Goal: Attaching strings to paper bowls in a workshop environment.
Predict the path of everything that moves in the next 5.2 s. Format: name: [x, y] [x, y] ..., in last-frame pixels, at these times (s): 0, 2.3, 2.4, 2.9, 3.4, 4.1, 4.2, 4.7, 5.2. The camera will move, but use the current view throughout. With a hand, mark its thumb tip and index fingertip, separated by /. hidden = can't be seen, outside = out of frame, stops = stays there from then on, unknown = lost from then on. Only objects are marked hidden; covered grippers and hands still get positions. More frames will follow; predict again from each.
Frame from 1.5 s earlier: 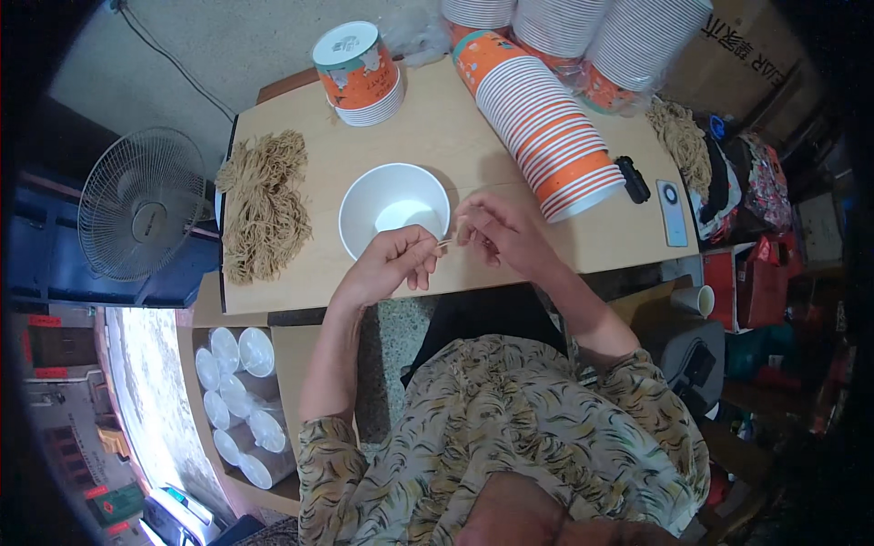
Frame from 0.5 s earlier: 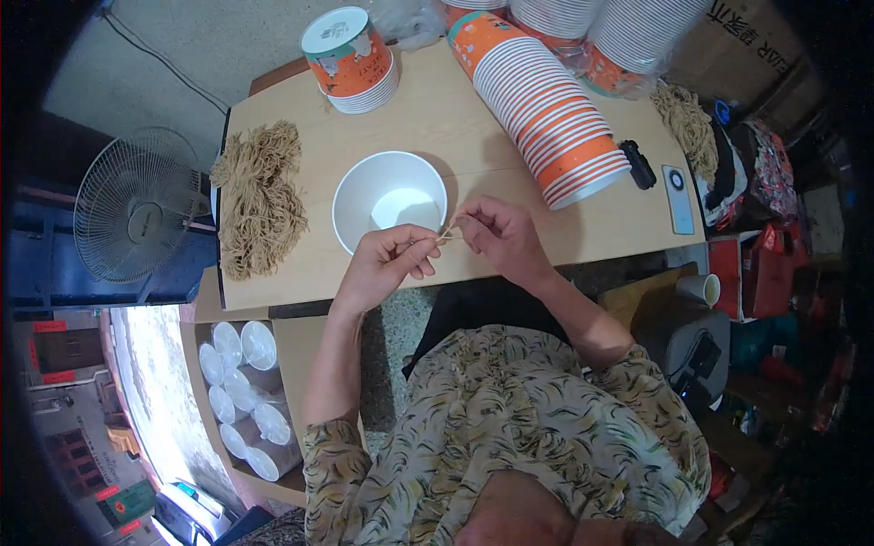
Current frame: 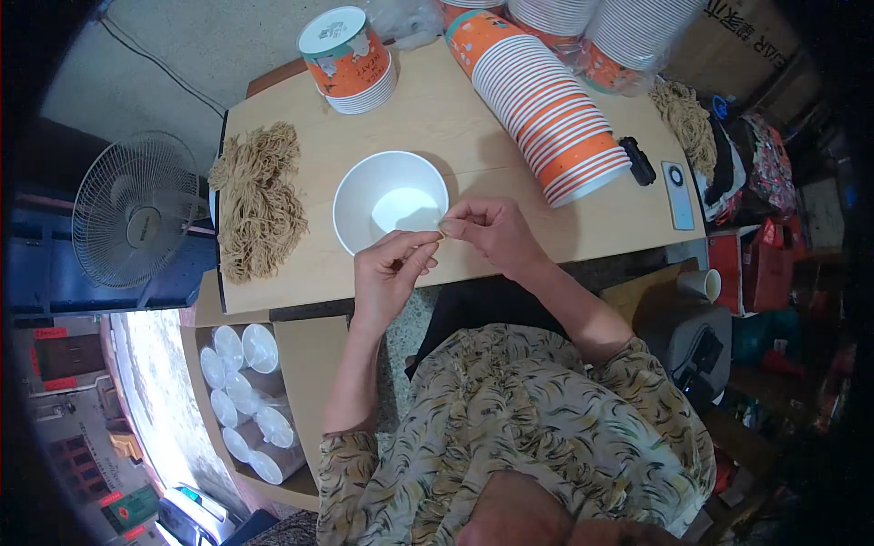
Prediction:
piece of tan twine: [441, 233] [437, 240] [436, 240] [436, 238] [436, 240] [442, 246] [446, 246] [437, 248] [439, 251]
right hand: [447, 228]/[445, 228] [443, 257]/[445, 240] [443, 256]/[446, 239] [445, 250]/[451, 242] [447, 246]/[451, 241] [448, 246]/[450, 244] [452, 238]/[453, 240] [443, 250]/[440, 248] [442, 251]/[442, 251]

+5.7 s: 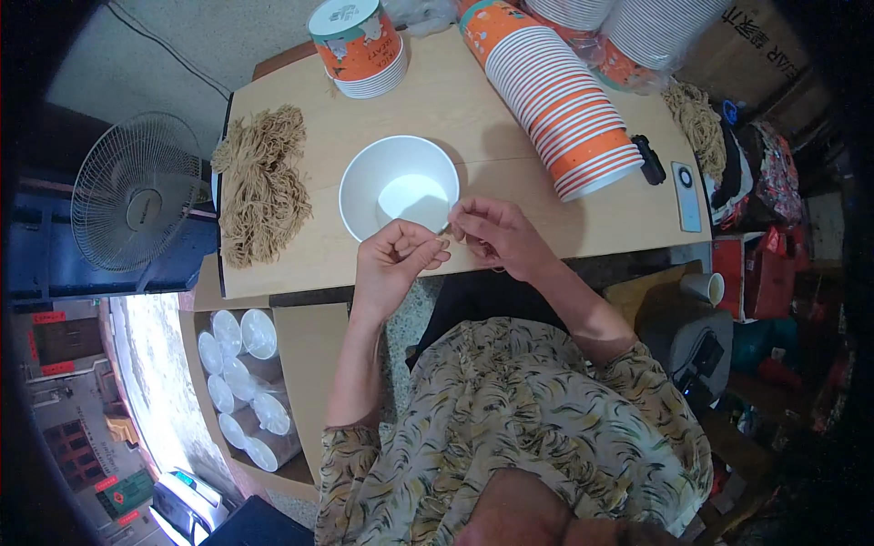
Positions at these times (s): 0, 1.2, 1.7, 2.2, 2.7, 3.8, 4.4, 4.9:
piece of tan twine: [447, 231] [450, 231] [454, 227] [467, 236] [467, 225] [445, 186] [431, 149] [431, 149]
left hand: [435, 244]/[434, 239] [437, 241]/[438, 227] [440, 241]/[444, 228] [452, 251]/[453, 240] [431, 258]/[419, 224] [425, 207]/[454, 195] [438, 303]/[438, 293] [413, 292]/[415, 290]
right hand: [458, 229]/[454, 226] [458, 230]/[455, 233] [467, 220]/[463, 223] [479, 243]/[486, 243] [499, 218]/[499, 216] [482, 188]/[439, 175] [440, 265]/[431, 249] [431, 291]/[428, 278]

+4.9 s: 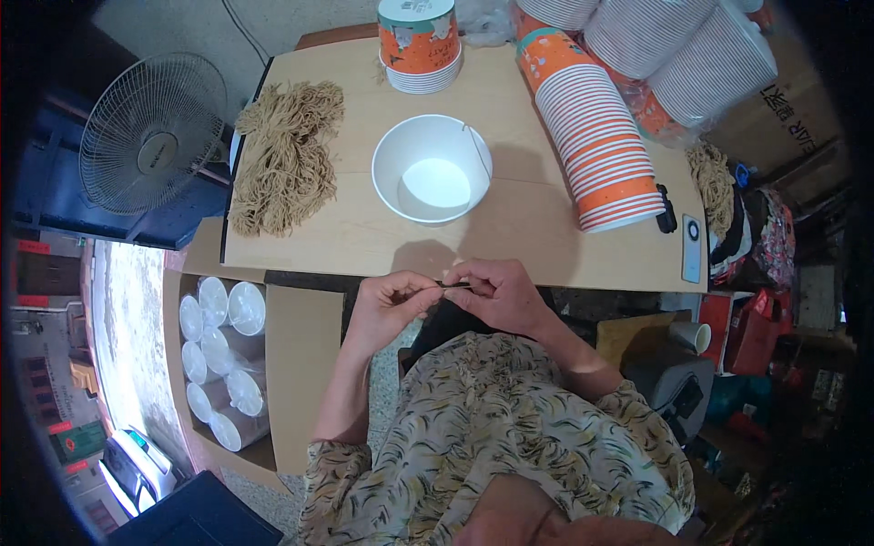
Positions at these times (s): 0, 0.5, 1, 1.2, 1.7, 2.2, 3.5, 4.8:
white paper bowl with orange outside: [432, 168] [432, 168] [432, 168] [432, 168] [449, 209] [444, 216] [465, 201] [500, 186]
piece of tan twine: [482, 157] [484, 158] [482, 215] [488, 213] [487, 232] [474, 198] [449, 236] [503, 180]
left hand: [435, 292]/[437, 291] [444, 288]/[444, 286] [448, 277]/[442, 274] [399, 228]/[391, 199] [410, 268]/[419, 252] [409, 274]/[408, 242] [424, 259]/[439, 223] [472, 210]/[473, 160]
right hand: [455, 295]/[453, 281] [458, 280]/[451, 256] [472, 270]/[470, 272] [483, 257]/[483, 259] [492, 241]/[496, 237] [441, 254]/[448, 254] [454, 239]/[450, 237] [480, 220]/[496, 205]

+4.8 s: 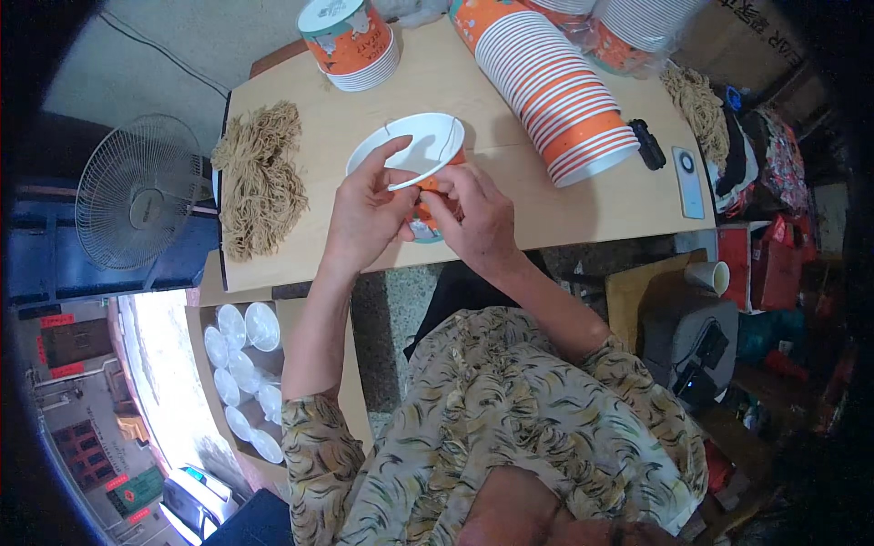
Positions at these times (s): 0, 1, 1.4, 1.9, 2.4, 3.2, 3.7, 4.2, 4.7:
white paper bowl with orange outside: [410, 164] [390, 163] stops
piece of tan twine: [442, 153] [431, 178] [378, 162] [394, 184] [397, 189] [415, 173] [407, 182] [395, 160] [398, 190]
left hand: [415, 191]/[408, 142] [411, 196]/[415, 160] [409, 215]/[412, 183] [423, 238]/[429, 222] [406, 230]/[409, 222] [418, 210]/[406, 218] [410, 202]/[409, 206] [400, 175]/[405, 173] [406, 197]/[409, 189]
right hand: [431, 198]/[441, 180] [475, 168]/[464, 174] [456, 210]/[456, 203] [436, 241]/[439, 235] [459, 225]/[463, 220] [428, 218]/[431, 212] [425, 211]/[428, 205] [416, 203]/[421, 194] [413, 199]/[416, 192]

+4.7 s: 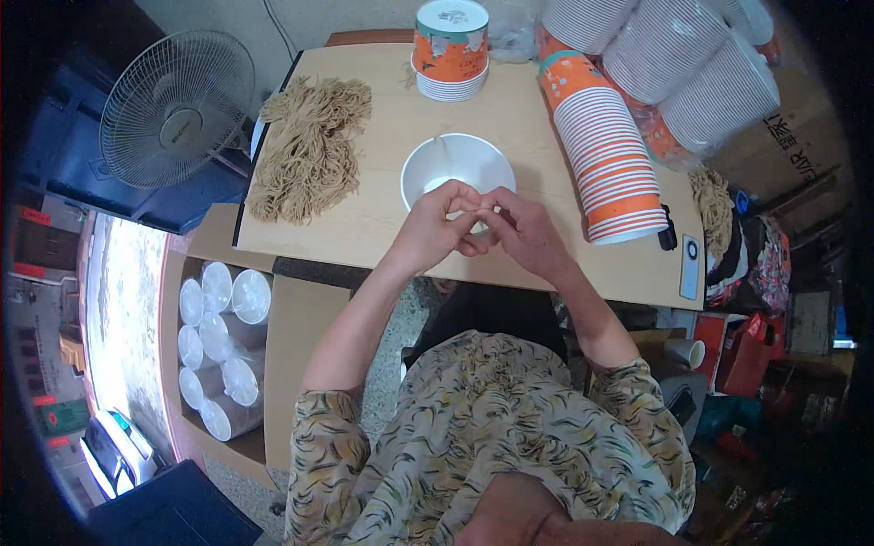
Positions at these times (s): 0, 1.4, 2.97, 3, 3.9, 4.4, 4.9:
piece of tan twine: [471, 205] [483, 194] [491, 191] [490, 191] [485, 200] [485, 204] [485, 211]
left hand: [478, 213]/[481, 207] [459, 200]/[473, 213] [469, 218]/[474, 213] [469, 219]/[474, 212] [467, 218]/[468, 209] [477, 218]/[475, 210] [472, 213]/[472, 208]
right hand: [484, 217]/[486, 212] [485, 195]/[484, 199] [486, 193]/[484, 202] [484, 192]/[483, 201] [472, 204]/[478, 216] [486, 193]/[487, 205] [492, 222]/[494, 208]

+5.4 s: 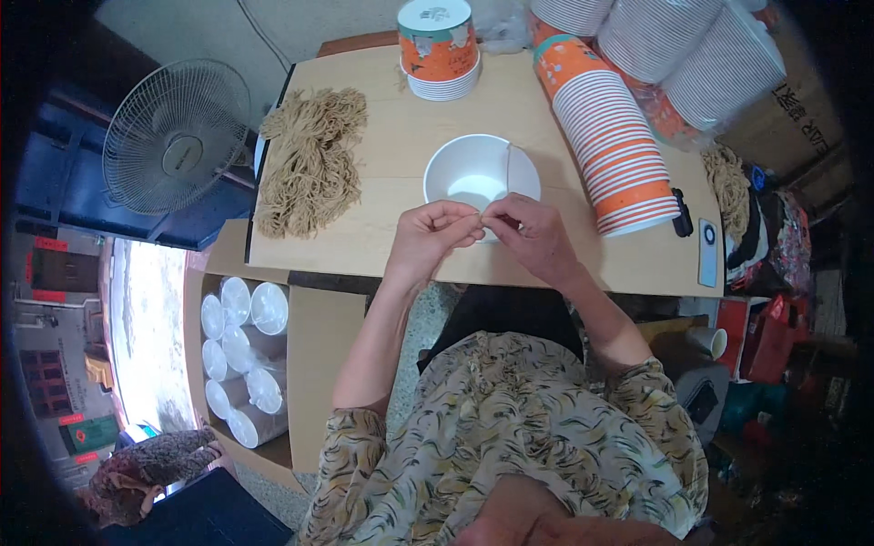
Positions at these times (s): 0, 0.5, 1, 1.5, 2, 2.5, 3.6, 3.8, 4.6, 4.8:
right hand: [491, 222]/[493, 215] [490, 218]/[492, 217] [491, 212]/[493, 219] [496, 191]/[491, 197] [491, 216]/[486, 217] [490, 221]/[488, 221] [492, 218]/[489, 221] [491, 214]/[492, 220] stops

